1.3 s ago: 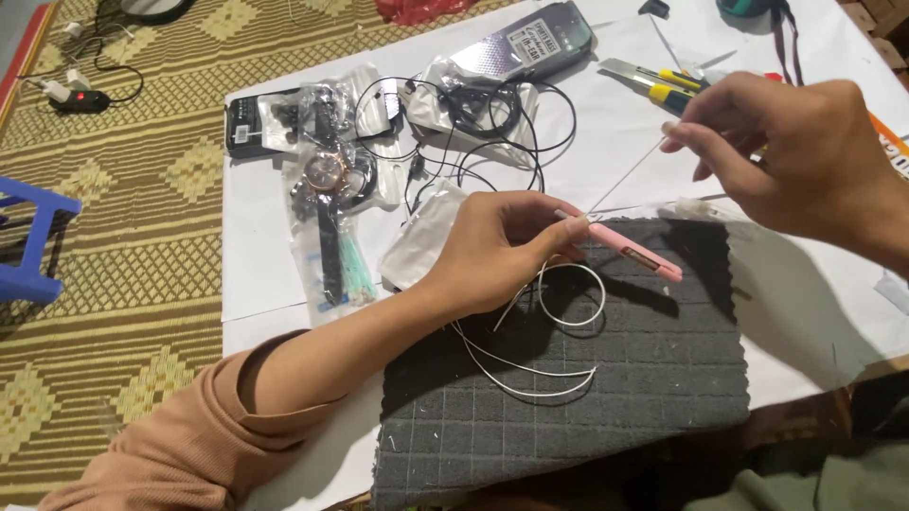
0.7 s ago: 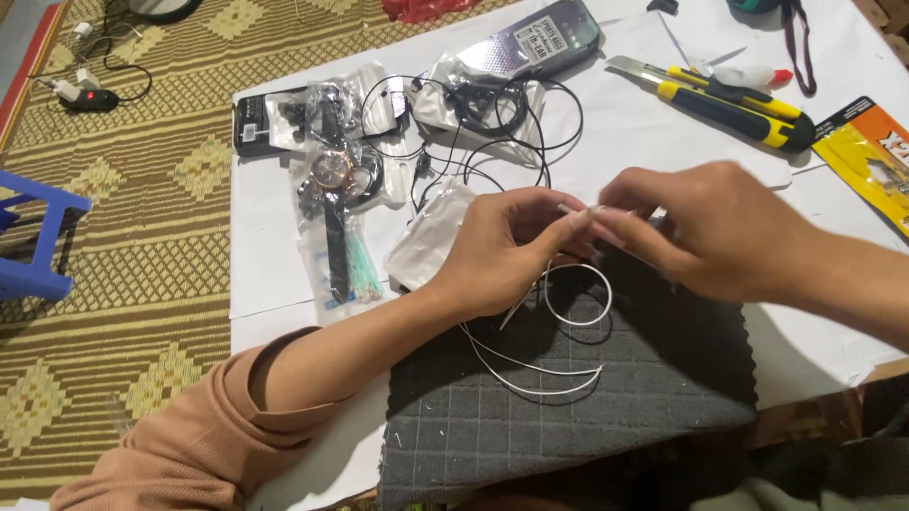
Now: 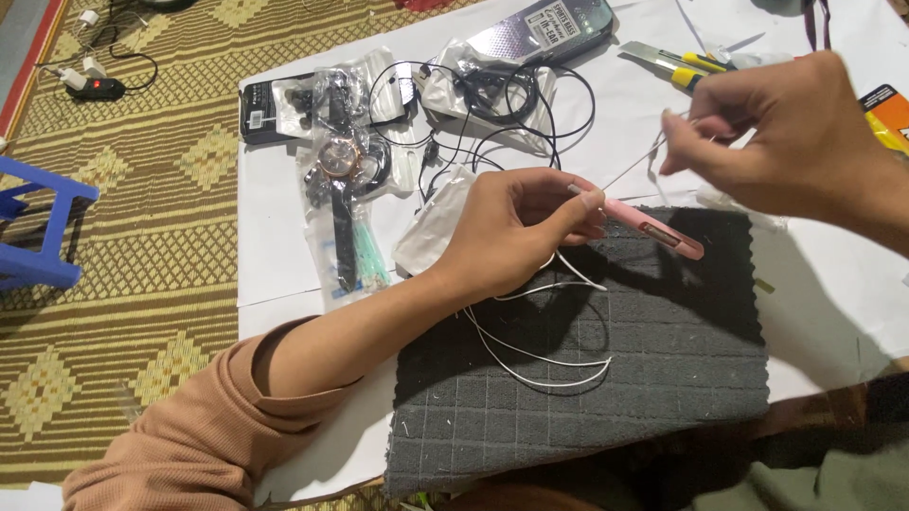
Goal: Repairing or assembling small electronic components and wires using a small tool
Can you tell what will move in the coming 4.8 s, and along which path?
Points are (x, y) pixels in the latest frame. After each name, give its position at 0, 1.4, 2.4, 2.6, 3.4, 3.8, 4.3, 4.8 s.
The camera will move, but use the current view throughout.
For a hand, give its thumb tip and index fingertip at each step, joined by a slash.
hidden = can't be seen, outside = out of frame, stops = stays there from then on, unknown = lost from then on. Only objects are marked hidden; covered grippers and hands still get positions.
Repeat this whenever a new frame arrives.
pink seam ripper tool: (646, 226) (622, 237) (628, 247) (631, 249) (632, 260) (635, 254) (635, 255) (630, 266)
left hand: (599, 199)/(603, 203) (591, 195)/(604, 195) (599, 210)/(604, 211) (599, 208)/(606, 207) (603, 206)/(607, 229) stops
right hand: (659, 117)/(726, 162) (629, 202)/(642, 218) (616, 199)/(618, 234) (625, 194)/(632, 229) (625, 185)/(678, 218) (629, 171)/(686, 204) (658, 134)/(698, 179) (665, 167)/(685, 138)

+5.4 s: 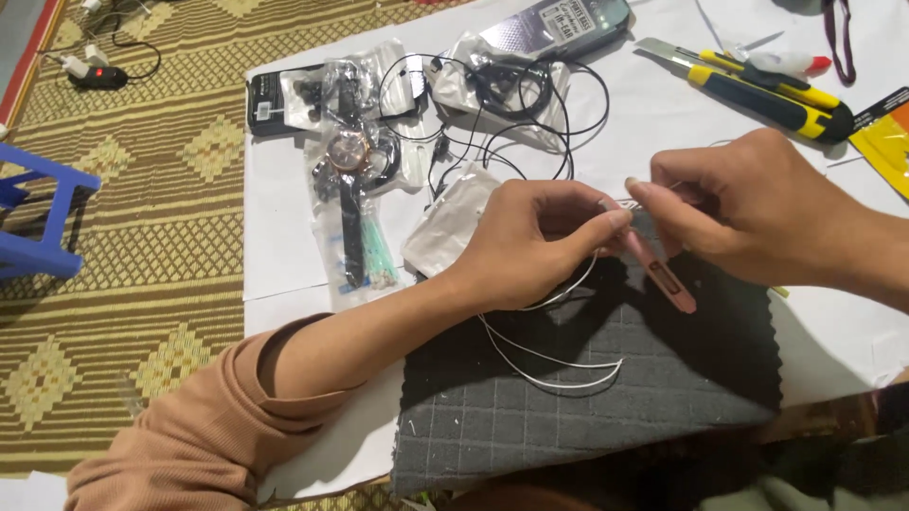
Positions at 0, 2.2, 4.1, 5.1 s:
pink seam ripper tool: (655, 267) (631, 263) (637, 254) (797, 209)
white cable: (568, 292) (625, 186) (626, 155) (637, 305)
left hand: (629, 215)/(631, 232) (614, 215)/(613, 220) (624, 224)/(621, 202) (520, 383)/(584, 272)

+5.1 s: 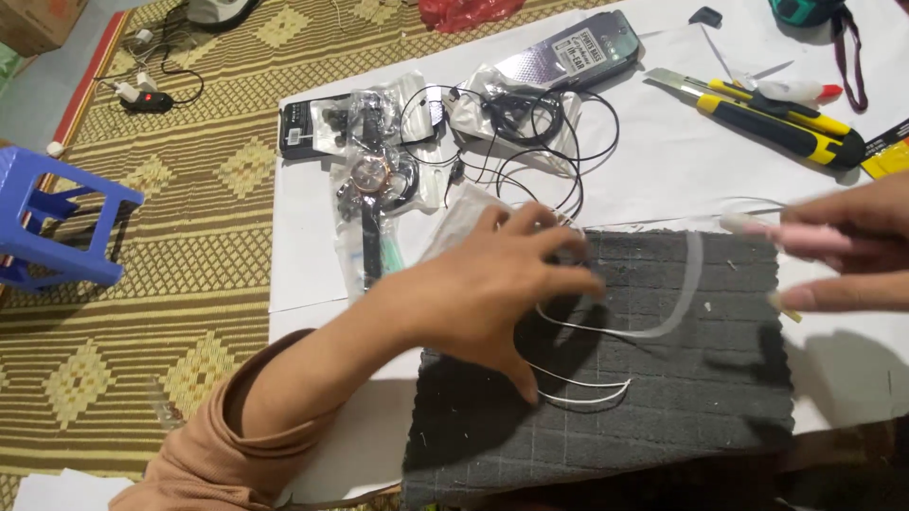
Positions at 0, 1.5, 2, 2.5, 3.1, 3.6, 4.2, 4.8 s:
pink seam ripper tool: (815, 238) hidden hidden hidden hidden (660, 140) (671, 150) (833, 100)
white cable: (653, 329) hidden hidden hidden (703, 83) (754, 84) stops
empty white plastic pouch: (462, 223) hidden hidden hidden (703, 101) stops
black wired earphones: (525, 159) (525, 159) (525, 159) (525, 159) (525, 159) (542, 184) (614, 223) (697, 217)
left hand: (535, 403)/(598, 296) (576, 198)/(572, 128) (586, 260)/(572, 183) (577, 264)/(563, 183) (474, 185)/(464, 128) (467, 161)/(498, 151) (560, 200)/(569, 197) (570, 278)/(583, 268)

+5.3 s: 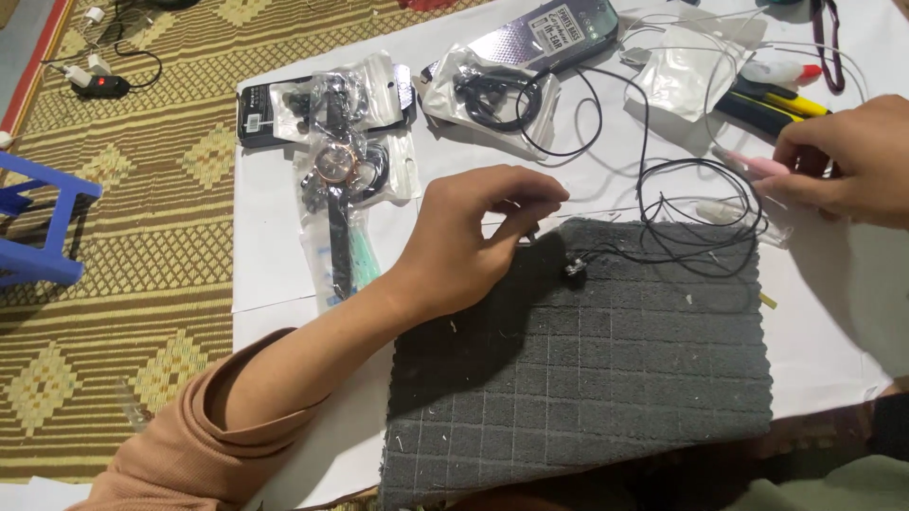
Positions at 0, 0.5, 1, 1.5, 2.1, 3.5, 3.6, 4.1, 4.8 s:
pink seam ripper tool: (764, 168) (752, 175) (757, 193) (763, 214) stops
black wired earphones: (675, 213) (662, 229) (656, 235) (653, 236) (649, 243) (634, 247) (629, 247) (628, 258) (607, 252)
small clear-handled tool: (743, 223) (743, 223) (815, 220) (865, 217) (728, 273) (713, 273) (706, 265) (609, 214) hidden
left hand: (548, 211)/(562, 202) (531, 230)/(550, 195) (568, 252)/(589, 198) (569, 259)/(589, 216) (568, 241)/(582, 202) (569, 245)/(579, 206) (567, 244)/(578, 207) (568, 247)/(574, 204) (576, 258)/(571, 190)
right hand: (756, 188)/(795, 187) (769, 212)/(792, 219) (758, 237)/(771, 227) (876, 244)/(841, 197) (728, 293)/(677, 242) (651, 268)/(681, 279) (649, 267)/(670, 278) (624, 198)/(637, 225) (601, 171)/(617, 193)

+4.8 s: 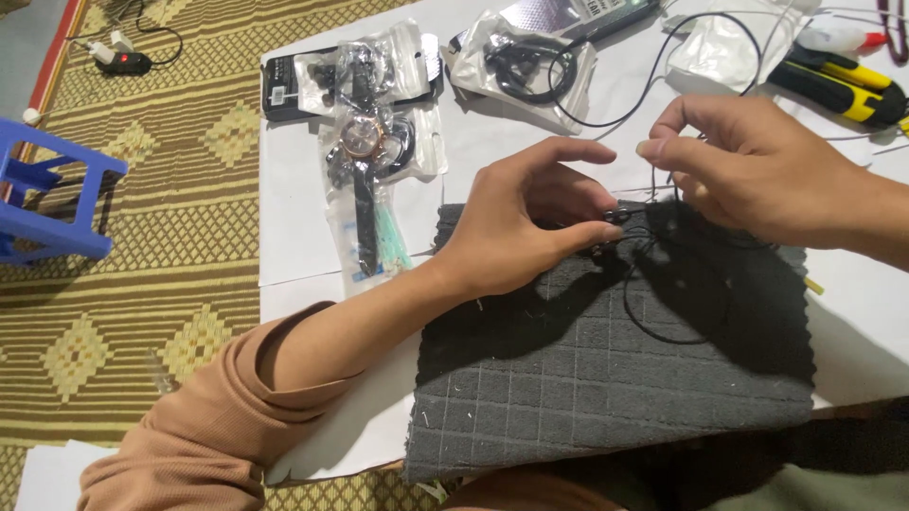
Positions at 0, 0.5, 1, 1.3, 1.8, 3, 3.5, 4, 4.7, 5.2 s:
black wired earphones: (658, 227) (654, 230) (650, 231) (648, 228) (648, 225) (647, 230) (641, 230) (635, 240) (639, 233) (646, 233)
small clear-handled tool: hidden hidden hidden hidden hidden (677, 183) (665, 195) (664, 202) (658, 168) (680, 147)
left hand: (617, 235)/(615, 163) (618, 230)/(610, 155) (617, 230)/(609, 155) (614, 230)/(606, 158) (616, 217)/(608, 157) (605, 203)/(623, 190) (606, 210)/(625, 191) (611, 205)/(628, 182) (613, 218)/(622, 184) (615, 219)/(612, 226)
right hand: (645, 145)/(660, 169) (628, 154)/(654, 173) (636, 146)/(674, 156) (627, 150)/(672, 162) (628, 174)/(671, 185) (663, 199)/(668, 191) (655, 213)/(652, 202) (629, 217)/(626, 227) (648, 181)/(637, 208) (675, 141)/(718, 214)

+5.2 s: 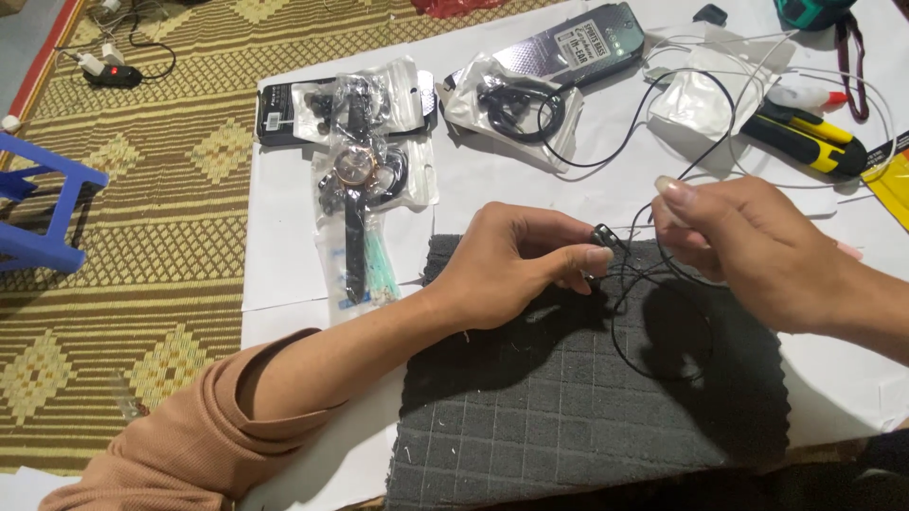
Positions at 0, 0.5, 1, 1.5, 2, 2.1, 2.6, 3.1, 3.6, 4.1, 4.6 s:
small clear-handled tool: (668, 189) (650, 193) (644, 197) (638, 202) (638, 214) (634, 208) (646, 210) (653, 213) (661, 216) (662, 193) (662, 186)
right hand: (663, 183)/(703, 253) (640, 187)/(695, 248) (641, 194)/(692, 250) (639, 198)/(700, 249) (631, 206)/(683, 263) (630, 204)/(685, 259) (639, 202)/(698, 258) (634, 215)/(643, 254) (664, 219)/(675, 232) (665, 196)/(660, 210) (657, 183)/(655, 210)

